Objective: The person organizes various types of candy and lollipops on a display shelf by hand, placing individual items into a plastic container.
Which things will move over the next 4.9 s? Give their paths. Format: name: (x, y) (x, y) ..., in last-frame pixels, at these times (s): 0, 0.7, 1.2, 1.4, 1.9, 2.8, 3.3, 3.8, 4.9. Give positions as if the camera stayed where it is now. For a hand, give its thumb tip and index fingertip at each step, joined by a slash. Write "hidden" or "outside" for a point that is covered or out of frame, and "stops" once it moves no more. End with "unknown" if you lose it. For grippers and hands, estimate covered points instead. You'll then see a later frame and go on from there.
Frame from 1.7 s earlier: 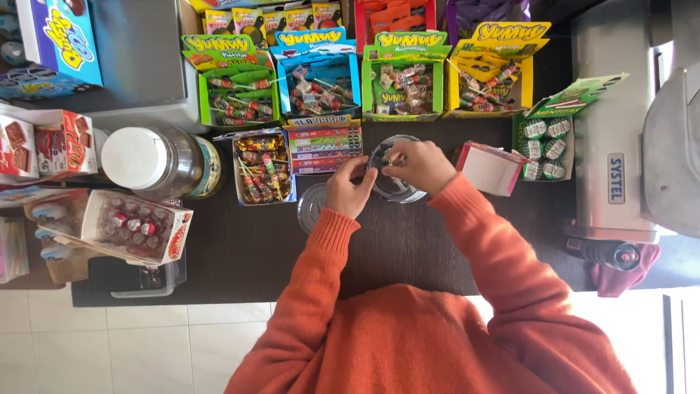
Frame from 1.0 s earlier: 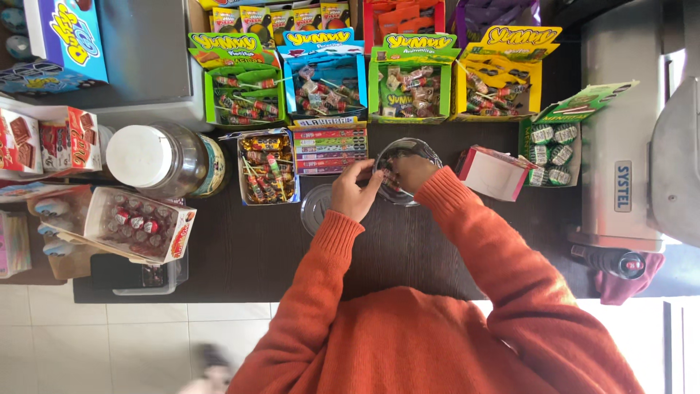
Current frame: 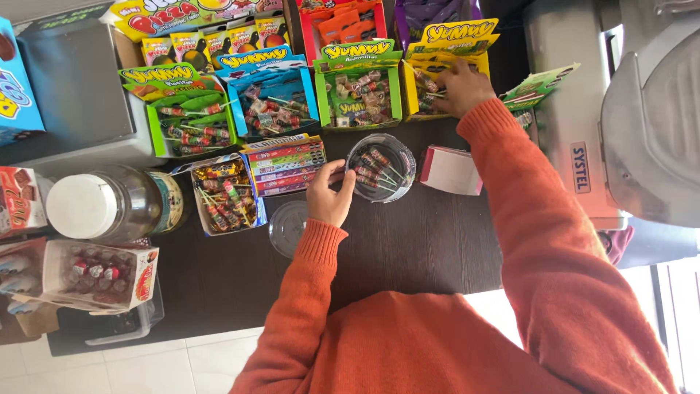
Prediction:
bunch of wrapped lollipops: hidden (429, 93) (426, 95) (429, 95) (413, 126) (367, 174) (376, 173) stops
left hand: (350, 172)/(345, 163) (349, 172)/(343, 163) (350, 171)/(342, 162) (351, 172)/(343, 161) (360, 176)/(348, 158) (350, 185)/(343, 170) (354, 183)/(341, 164) stops
right hand: (431, 105)/(440, 81) (427, 105)/(438, 92) (436, 103)/(432, 97) (439, 99)/(436, 98) (420, 109)/(416, 107) (373, 164)/(378, 161) (459, 108)/(451, 103) (429, 105)/(436, 91) (426, 100)/(428, 80)

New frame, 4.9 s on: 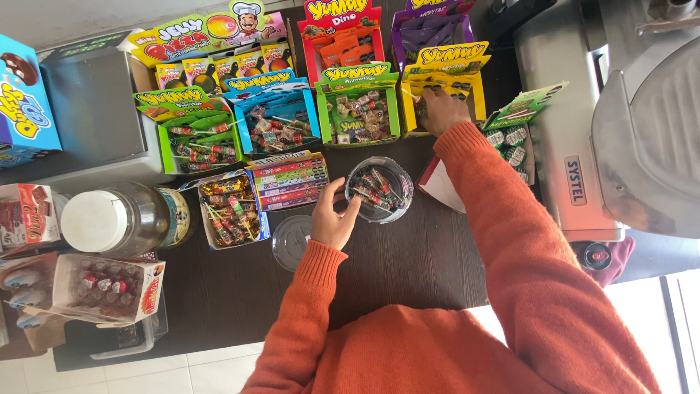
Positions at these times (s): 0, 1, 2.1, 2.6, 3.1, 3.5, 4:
bunch of wrapped lollipops: (424, 108) (372, 185) (368, 193) (376, 186) stops
bunch of wrapped lollipops: hidden (445, 125) (445, 125) (437, 117) stops
right hand: (424, 118)/(425, 100) (372, 190)/(384, 192) (371, 199)/(366, 197) (437, 117)/(433, 113) (433, 117)/(439, 129) (424, 119)/(442, 130) (428, 149)/(431, 126)

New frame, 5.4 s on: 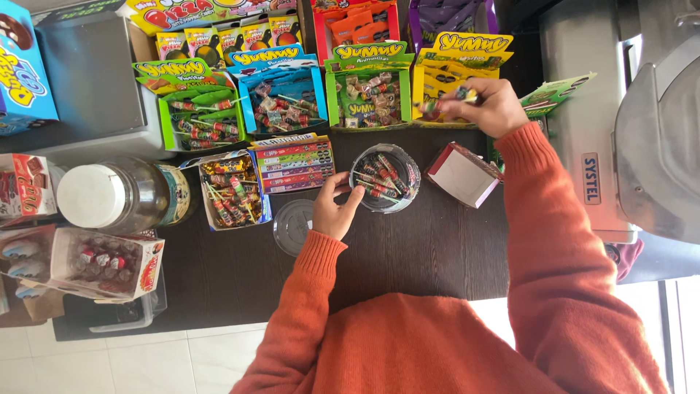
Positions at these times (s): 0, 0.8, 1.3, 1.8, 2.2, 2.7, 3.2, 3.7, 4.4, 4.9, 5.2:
bunch of wrapped lollipops: (448, 102) (380, 170) (386, 184) (385, 171) (372, 176) (377, 176) (377, 178) (382, 172) hidden hidden hidden
right hand: (439, 112)/(445, 107) (371, 170)/(385, 164) (367, 165)/(368, 174) (377, 141)/(374, 156) (368, 147)/(361, 153) (382, 168)/(382, 159) (386, 174)/(383, 166) (441, 110)/(443, 111) (428, 114)/(451, 137) (434, 105)/(438, 113) (386, 106)/(372, 91)

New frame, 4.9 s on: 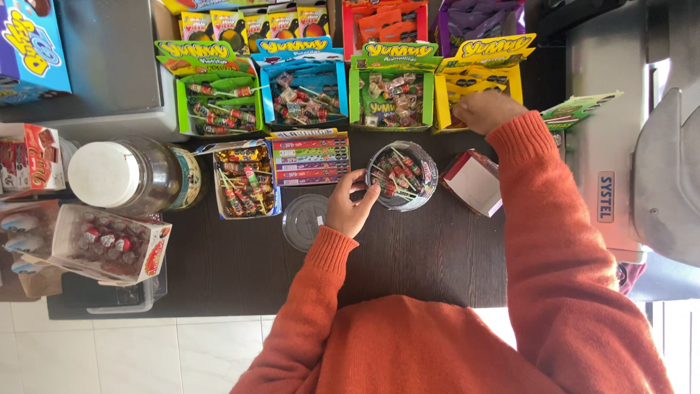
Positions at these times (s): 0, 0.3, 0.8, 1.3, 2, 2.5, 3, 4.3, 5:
clear round plastic container: (401, 176) (400, 175) (393, 174) (392, 174) (393, 174) (395, 175) (397, 174) (398, 175) (354, 172)
bunch of wrapped lollipops: (398, 84) (395, 86) (390, 88) (399, 88) (392, 113) (394, 120) (406, 137) (398, 170) hidden
left hand: (379, 186)/(365, 173) (379, 187)/(367, 173) (378, 188)/(366, 173) (377, 189)/(367, 173) (379, 188)/(366, 173) (379, 187)/(368, 173) (380, 187)/(368, 173) (370, 184)/(355, 168) (320, 158)/(314, 149)
right hand: (456, 110)/(458, 119) (408, 107)/(394, 91) (395, 105)/(397, 91) (393, 91)/(398, 80) (395, 125)/(388, 114) (395, 129)/(390, 124) (401, 133)/(394, 135) (412, 158)/(419, 147) (327, 103)/(321, 101)

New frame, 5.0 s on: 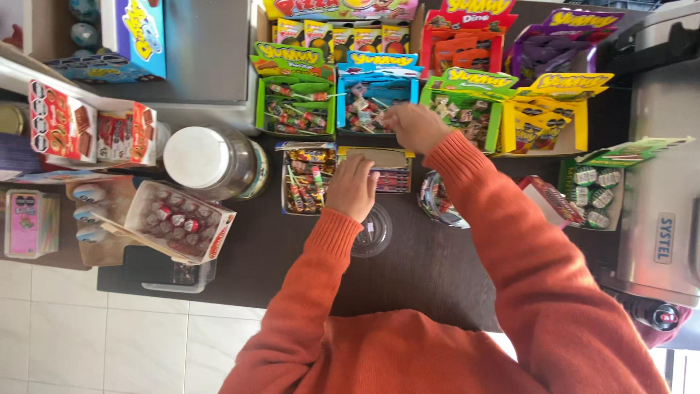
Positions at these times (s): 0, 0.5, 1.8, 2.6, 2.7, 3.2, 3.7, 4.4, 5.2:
clear round plastic container: (443, 198) (443, 198) (443, 198) (443, 198) (443, 198) (443, 198) (443, 198) (468, 206) (465, 198)
bunch of wrapped lollipops: (370, 112) (362, 106) (364, 108) (358, 109) (357, 109) (361, 109) (420, 112) (454, 189) (451, 191)
left hand: (377, 172)/(373, 163) (375, 170)/(372, 162) (380, 177)/(374, 165) (381, 180)/(374, 167) (381, 179)/(374, 166) (378, 177)/(373, 160) (410, 194)/(410, 185) (435, 210)/(435, 192) (435, 211)/(434, 195)
right hand: (390, 121)/(383, 118) (358, 126)/(360, 97) (364, 124)/(362, 120) (354, 129)/(358, 108) (354, 128)/(357, 111) (364, 119)/(360, 108) (414, 125)/(415, 122) (458, 194)/(457, 197) (469, 200)/(464, 195)

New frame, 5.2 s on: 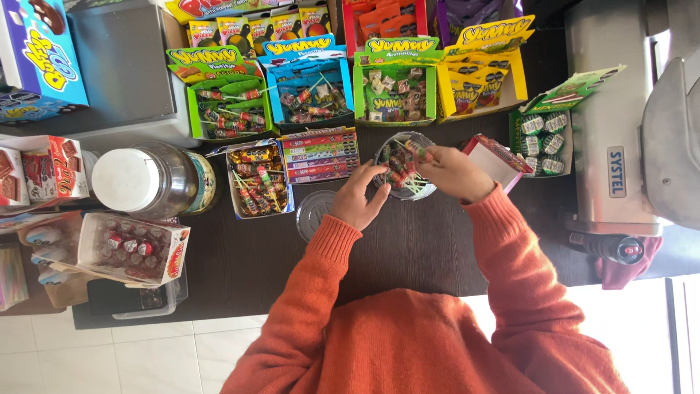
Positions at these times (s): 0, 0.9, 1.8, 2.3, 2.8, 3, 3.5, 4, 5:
clear round plastic container: (407, 166) (392, 162) stops
bunch of wrapped lollipops: (404, 162) (391, 172) hidden hidden hidden hidden hidden hidden hidden
bunch of wrapped lollipops: (232, 112) (232, 112) (232, 112) (236, 105) (247, 112) (237, 113) (232, 116) (229, 114) (224, 95)
left hand: (388, 184)/(385, 170) (324, 173)/(315, 152) (247, 162)/(251, 177) (245, 159)/(248, 170) (251, 167)/(252, 175) (242, 168)/(246, 172) (221, 179)/(230, 168) (220, 179)/(230, 169) (238, 179)/(233, 169)
right hand: (419, 168)/(416, 164) (395, 144)/(412, 133) (266, 95)/(267, 93) (258, 110)/(249, 96) (257, 121)/(262, 105) (240, 118)/(249, 107) (237, 129)/(234, 118) (235, 141)/(234, 117) (234, 118)/(240, 110)

